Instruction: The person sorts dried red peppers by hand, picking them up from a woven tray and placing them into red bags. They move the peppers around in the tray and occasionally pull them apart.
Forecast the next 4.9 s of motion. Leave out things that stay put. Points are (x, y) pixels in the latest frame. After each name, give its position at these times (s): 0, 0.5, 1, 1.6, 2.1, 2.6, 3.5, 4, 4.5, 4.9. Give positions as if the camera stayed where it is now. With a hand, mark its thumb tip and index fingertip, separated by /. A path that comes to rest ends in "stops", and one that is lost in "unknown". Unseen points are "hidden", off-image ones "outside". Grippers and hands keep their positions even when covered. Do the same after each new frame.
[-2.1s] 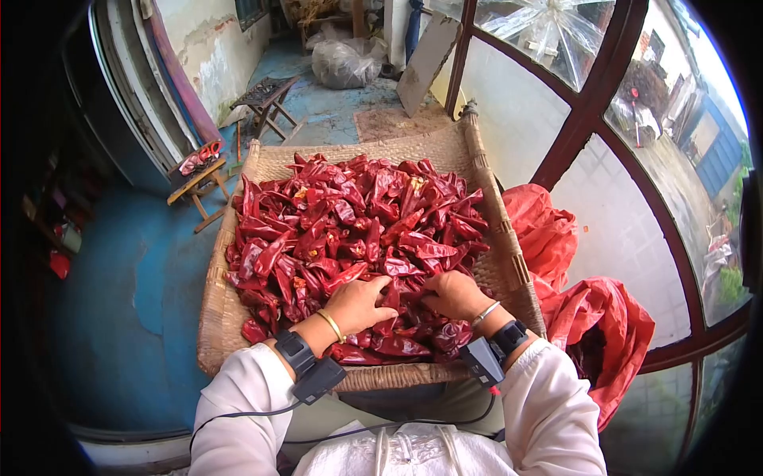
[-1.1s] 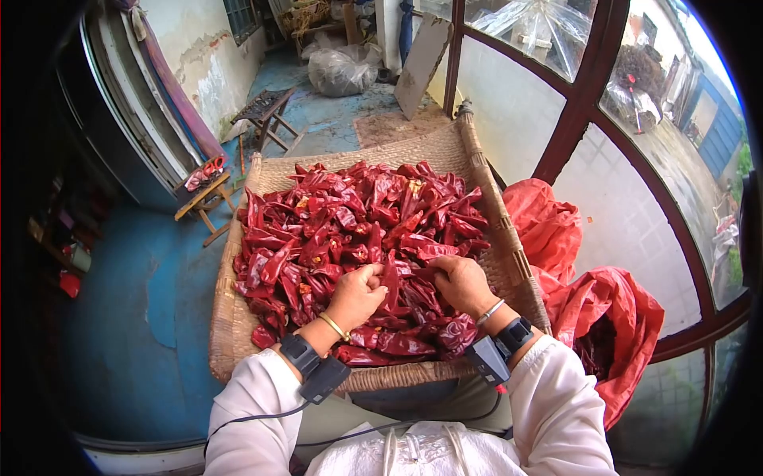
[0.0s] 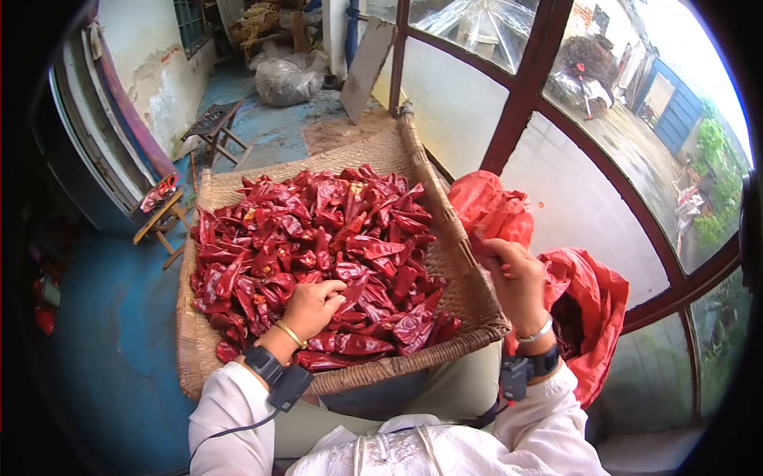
open red plastic bag: (578, 315) (578, 315) (578, 315) (578, 315) (578, 315) (568, 335) (541, 291) (545, 302) (549, 312) (551, 285)
left hand: (341, 298)/(343, 287) (343, 302)/(344, 289) (357, 327)/(354, 305) (354, 332)/(354, 309) (360, 328)/(358, 307) (359, 332)/(357, 309) (360, 333)/(359, 310) (362, 332)/(360, 308) (362, 335)/(360, 311) (359, 321)/(357, 305)
right hand: (488, 262)/(490, 246) (563, 325)/(570, 317) (379, 385)/(373, 380) (378, 357)/(375, 352) (378, 362)/(372, 358) (543, 307)/(566, 297) (493, 248)/(493, 241) (498, 305)/(493, 297) (515, 343)/(518, 342) (414, 276)/(421, 266)

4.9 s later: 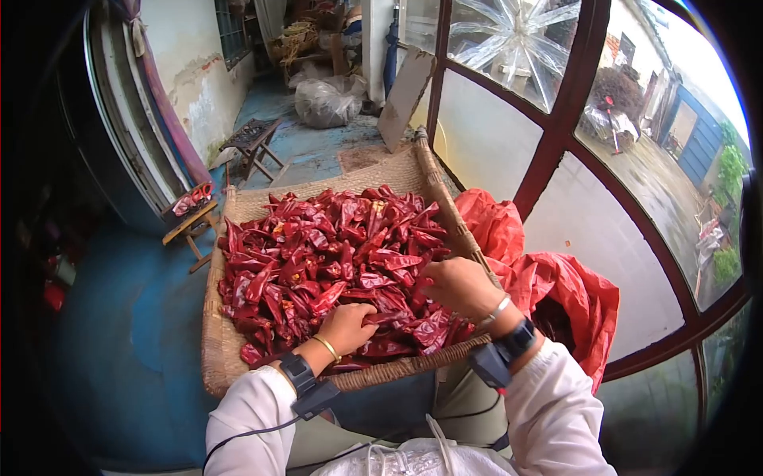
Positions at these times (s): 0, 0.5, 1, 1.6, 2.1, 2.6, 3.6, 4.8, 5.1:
slender dried red pepper: (381, 318) (368, 287) (355, 273) (353, 281) hidden hidden hidden hidden hidden
small dried red pepper: hidden hidden (383, 255) (384, 262) (379, 261) (411, 246) (419, 293) hidden hidden
left hand: (376, 327)/(375, 313) (359, 299)/(354, 297) (343, 284)/(341, 282) (345, 286)/(340, 288) (343, 285)/(334, 269) (388, 338)/(396, 303) (315, 342)/(327, 293) (357, 329)/(349, 315) (361, 330)/(350, 325)
right hand: (428, 287)/(435, 279) (401, 271)/(399, 264) (380, 259)/(378, 260) (382, 270)/(380, 270) (387, 277)/(388, 267) (412, 262)/(416, 259) (425, 306)/(429, 299) (565, 319)/(570, 319) (519, 291)/(519, 280)

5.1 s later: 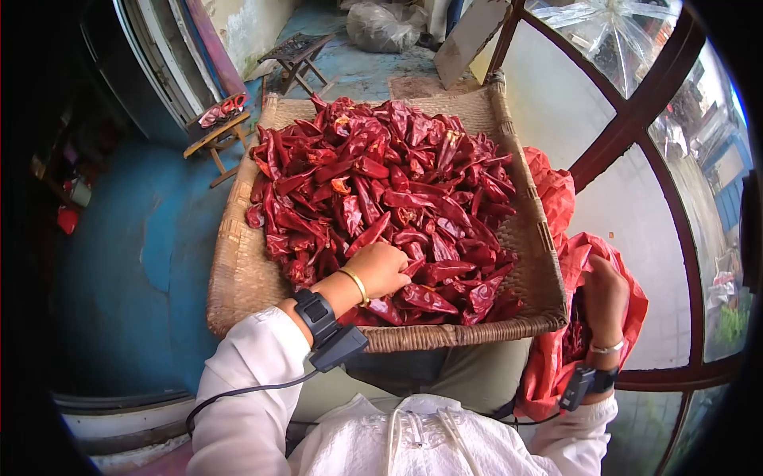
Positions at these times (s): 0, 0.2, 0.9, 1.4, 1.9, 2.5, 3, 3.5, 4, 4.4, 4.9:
wrinkled dried red pepper: hidden hidden (443, 231) (433, 234) (420, 235) (443, 217) (602, 283) hidden hidden hidden hidden
left hand: (408, 281)/(395, 273) (405, 261)/(395, 257) (401, 291)/(402, 269) (375, 274)/(369, 265) (427, 250)/(418, 228) (424, 249)/(419, 235) (418, 267)/(416, 252) (419, 283)/(422, 269) (418, 308)/(421, 283) (422, 255)/(415, 247) (420, 240)/(422, 237)
right hand: (584, 278)/(587, 267) (465, 269)/(464, 255) (447, 238)/(452, 230) (440, 246)/(441, 234) (431, 250)/(436, 239) (450, 232)/(460, 228) (603, 294)/(606, 293) (531, 273)/(535, 263) (448, 274)/(447, 267) (434, 249)/(437, 227) (434, 223)/(433, 217)

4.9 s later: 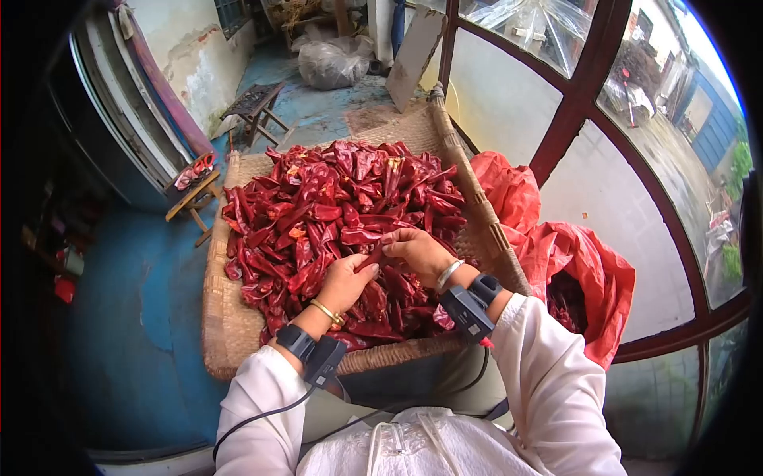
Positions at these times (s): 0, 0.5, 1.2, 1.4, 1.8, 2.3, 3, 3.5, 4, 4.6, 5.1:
dark dried red pepper: (373, 257) (349, 261) (362, 235) (365, 237) (395, 225) (585, 263) hidden hidden hidden hidden hidden
left hand: (375, 266)/(377, 263) (337, 244)/(344, 243) (352, 249)/(349, 238) (354, 251)/(352, 238) (369, 279)/(365, 268) (375, 304)/(374, 283) (375, 300)/(375, 280) (379, 295)/(378, 280) (368, 252)/(367, 238) (358, 244)/(360, 244) (362, 252)/(361, 248)
right hand: (382, 249)/(380, 244) (359, 238)/(358, 233) (360, 239)/(359, 223) (360, 245)/(356, 236) (393, 227)/(387, 220) (584, 264)/(582, 262) (403, 225)/(402, 212) (401, 207)/(398, 202) (378, 250)/(380, 244) (371, 245)/(371, 245) (374, 255)/(375, 250)

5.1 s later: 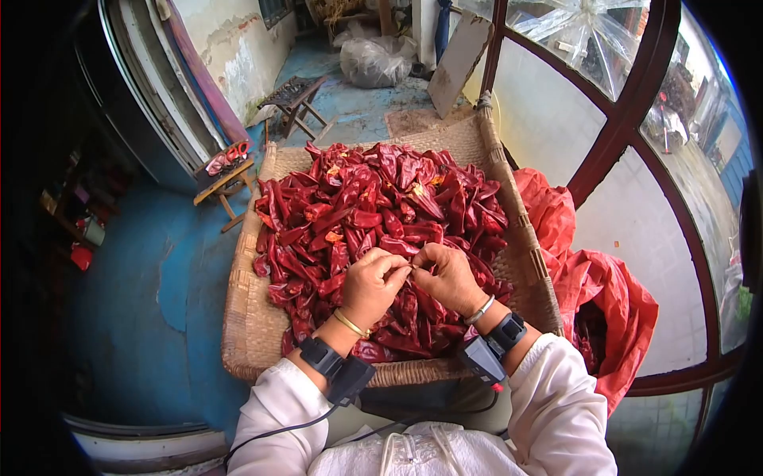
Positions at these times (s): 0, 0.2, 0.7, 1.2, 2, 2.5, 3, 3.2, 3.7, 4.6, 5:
dried pepper piece with stem: (411, 265) (409, 268) (409, 261) (591, 279) hidden hidden hidden hidden hidden hidden hidden
left hand: (403, 267)/(402, 262) (402, 266)/(402, 265) (393, 255)/(397, 258) (413, 279)/(414, 281) (384, 253)/(386, 257) (338, 231)/(343, 233) (389, 292)/(394, 272) (389, 296)/(393, 274) (385, 287)/(387, 285) (396, 279)/(391, 278) (405, 287)/(401, 279)
right hand: (414, 271)/(416, 265) (414, 271)/(412, 265) (415, 261)/(412, 257) (591, 284)/(596, 274) (442, 275)/(445, 267) (415, 253)/(417, 243) (411, 286)/(411, 269) (411, 290)/(411, 270) (412, 290)/(406, 279) (421, 266)/(422, 257) (418, 271)/(418, 263)

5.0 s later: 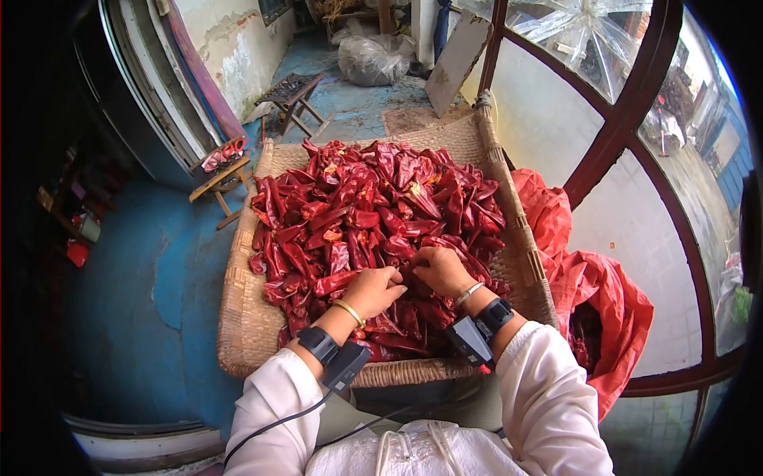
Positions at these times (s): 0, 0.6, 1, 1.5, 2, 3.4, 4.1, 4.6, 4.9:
dried red pepper: (409, 270) (407, 271) (465, 248) (600, 330) hidden hidden hidden hidden hidden
left hand: (402, 287)/(398, 279) (399, 275)/(398, 275) (402, 295)/(401, 284) (406, 306)/(407, 295) (403, 315)/(417, 303) (399, 279)/(393, 275) (393, 286)/(391, 283) stops
right hand: (415, 270)/(415, 262) (406, 278)/(403, 270) (470, 261)/(472, 249) (603, 333)/(603, 328) (582, 311)/(590, 298) (426, 270)/(430, 266) (427, 286)/(421, 271) (430, 286)/(428, 281) (433, 276)/(434, 273)

